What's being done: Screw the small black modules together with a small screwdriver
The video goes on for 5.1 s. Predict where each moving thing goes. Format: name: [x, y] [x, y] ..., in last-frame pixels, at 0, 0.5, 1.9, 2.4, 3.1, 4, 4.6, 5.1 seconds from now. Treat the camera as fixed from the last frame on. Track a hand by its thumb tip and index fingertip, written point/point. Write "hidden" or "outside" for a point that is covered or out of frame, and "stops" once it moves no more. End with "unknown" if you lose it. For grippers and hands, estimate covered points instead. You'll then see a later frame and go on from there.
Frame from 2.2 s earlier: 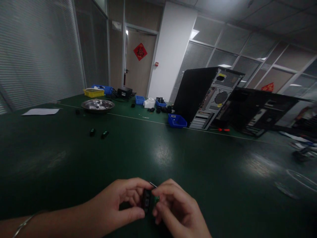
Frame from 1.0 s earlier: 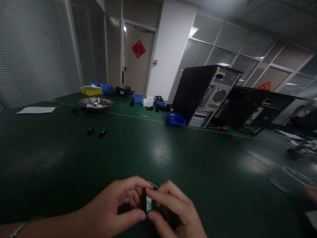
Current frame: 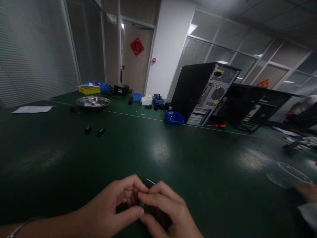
small screwdriver with dark green handle: [152, 182] [149, 181] [153, 183] [151, 185] [151, 186] [157, 188] [150, 192] [147, 192]
small black module housing: [141, 203] [140, 198] [76, 120] [75, 122] [74, 125] stops
small black module housing: [88, 130] [88, 130] [88, 130] [88, 130] [88, 130] [137, 196] [135, 190] [135, 191]
tiny green circuit board: [142, 204] [139, 197] hidden hidden hidden [75, 125] stops
tiny green circuit board: [88, 128] [88, 128] [88, 128] [88, 128] [88, 128] [114, 162] [136, 189] [136, 191]
left hand: [146, 214]/[150, 201] [144, 205]/[150, 196] [77, 115]/[79, 113] [79, 126]/[79, 122] [81, 125]/[82, 123] [132, 198]/[145, 199] [128, 196]/[140, 191] [129, 197]/[140, 192]
right hand: [144, 218]/[134, 199] [148, 212]/[141, 187] [156, 200]/[143, 198] [160, 199]/[144, 201] [159, 200]/[145, 200] [160, 193]/[151, 191] [159, 199]/[146, 195] [157, 200]/[143, 195]

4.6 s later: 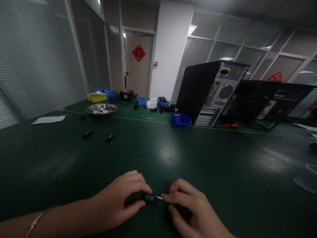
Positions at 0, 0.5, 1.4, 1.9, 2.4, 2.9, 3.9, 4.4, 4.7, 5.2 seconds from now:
small screwdriver with dark green handle: [163, 200] [161, 200] [160, 193] [161, 194] [162, 203] [162, 201] [163, 195] [181, 208] stops
small black module housing: [150, 198] [149, 200] [150, 202] [148, 218] [150, 200] [150, 200] [147, 188] [148, 191] [149, 200] [151, 211]
tiny green circuit board: [150, 198] [149, 199] [150, 201] [148, 216] [150, 198] [150, 199] [143, 226] [147, 219] [149, 215] [153, 208]
left hand: [141, 204]/[153, 199] [142, 205]/[154, 200] [143, 204]/[151, 196] [140, 212]/[157, 209] [141, 200]/[147, 198] [141, 202]/[147, 199] [138, 191]/[143, 190] [139, 193]/[143, 192] [140, 200]/[147, 198] [142, 215]/[148, 209]
right hand: [173, 208]/[160, 204] [172, 208]/[157, 203] [173, 203]/[158, 196] [174, 203]/[159, 197] [174, 209]/[161, 207] [174, 209]/[161, 207] [173, 202]/[162, 197] outside outside/[147, 236] [163, 214]/[153, 216]

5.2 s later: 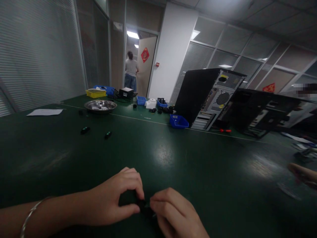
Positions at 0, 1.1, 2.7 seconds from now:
small black module housing: [145, 207] [142, 208] [108, 128]
tiny green circuit board: [148, 204] [143, 208] [109, 127]
left hand: [136, 210]/[143, 205] [136, 211]/[141, 207] [110, 132]/[110, 124]
right hand: [157, 209]/[148, 211] [152, 216]/[145, 215] [159, 204]/[152, 201]

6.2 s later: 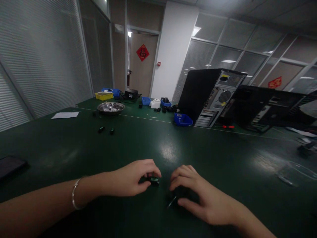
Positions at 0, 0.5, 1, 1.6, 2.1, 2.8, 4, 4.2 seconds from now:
small screwdriver with dark green handle: [177, 196] [177, 182] [174, 187] [172, 186] [171, 185] [174, 186] stops
small black module housing: [154, 180] [160, 186] stops
tiny green circuit board: [155, 180] [160, 185] stops
left hand: [148, 184]/[162, 181] [153, 188]/[158, 186] stops
right hand: [182, 203]/[173, 195] [175, 186]/[171, 184] [179, 190]/[174, 193] [176, 189]/[171, 193] [175, 189]/[171, 192] [174, 190]/[168, 190] stops

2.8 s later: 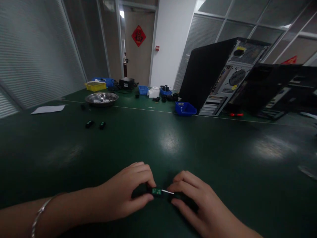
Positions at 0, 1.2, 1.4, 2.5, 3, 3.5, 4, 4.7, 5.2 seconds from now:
small screwdriver with dark green handle: [176, 194] [176, 196] [176, 196] [177, 193] [183, 186] [180, 191] [171, 197] [173, 197] [179, 188]
left hand: [148, 196]/[154, 194] [147, 198]/[157, 194] [147, 198]/[156, 195] [147, 198]/[158, 192] [138, 192]/[166, 204] [147, 194]/[159, 193] [148, 195]/[158, 194] [149, 195]/[159, 195] [150, 191]/[161, 188]
right hand: [175, 199]/[167, 199] [179, 202]/[166, 201] [177, 201]/[166, 199] [180, 199]/[168, 196] [183, 191]/[173, 187] [181, 196]/[170, 193] [179, 205]/[167, 204] [178, 205]/[166, 203] [182, 194]/[171, 193]

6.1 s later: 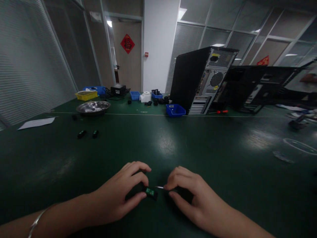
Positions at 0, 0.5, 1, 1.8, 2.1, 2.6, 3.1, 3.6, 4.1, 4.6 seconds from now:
small screwdriver with dark green handle: [167, 189] [166, 194] [164, 193] [168, 180] [166, 185] [167, 183] [180, 188] stops
small black module housing: [151, 193] [151, 193] [150, 192] [151, 190] [151, 189] [152, 187] [151, 185] [151, 185] [151, 186] [159, 201]
tiny green circuit board: [150, 192] [150, 192] [150, 191] [149, 188] [148, 189] [147, 189] [154, 219] [162, 197] [168, 180] hidden
left hand: [140, 194]/[148, 192] [140, 194]/[147, 192] [141, 194]/[148, 192] [143, 192]/[149, 189] [142, 189]/[148, 188] [143, 186]/[147, 189] [147, 211]/[155, 222] [145, 227]/outside [147, 218]/[163, 197] [151, 235]/[168, 220]
right hand: [173, 195]/[166, 196] [174, 200]/[168, 205] [172, 200]/[165, 203] [172, 186]/[165, 186] [171, 191]/[163, 190] [171, 187]/[163, 188] [165, 234]/[155, 221] outside [172, 186]/[172, 191] [166, 204]/[164, 206]

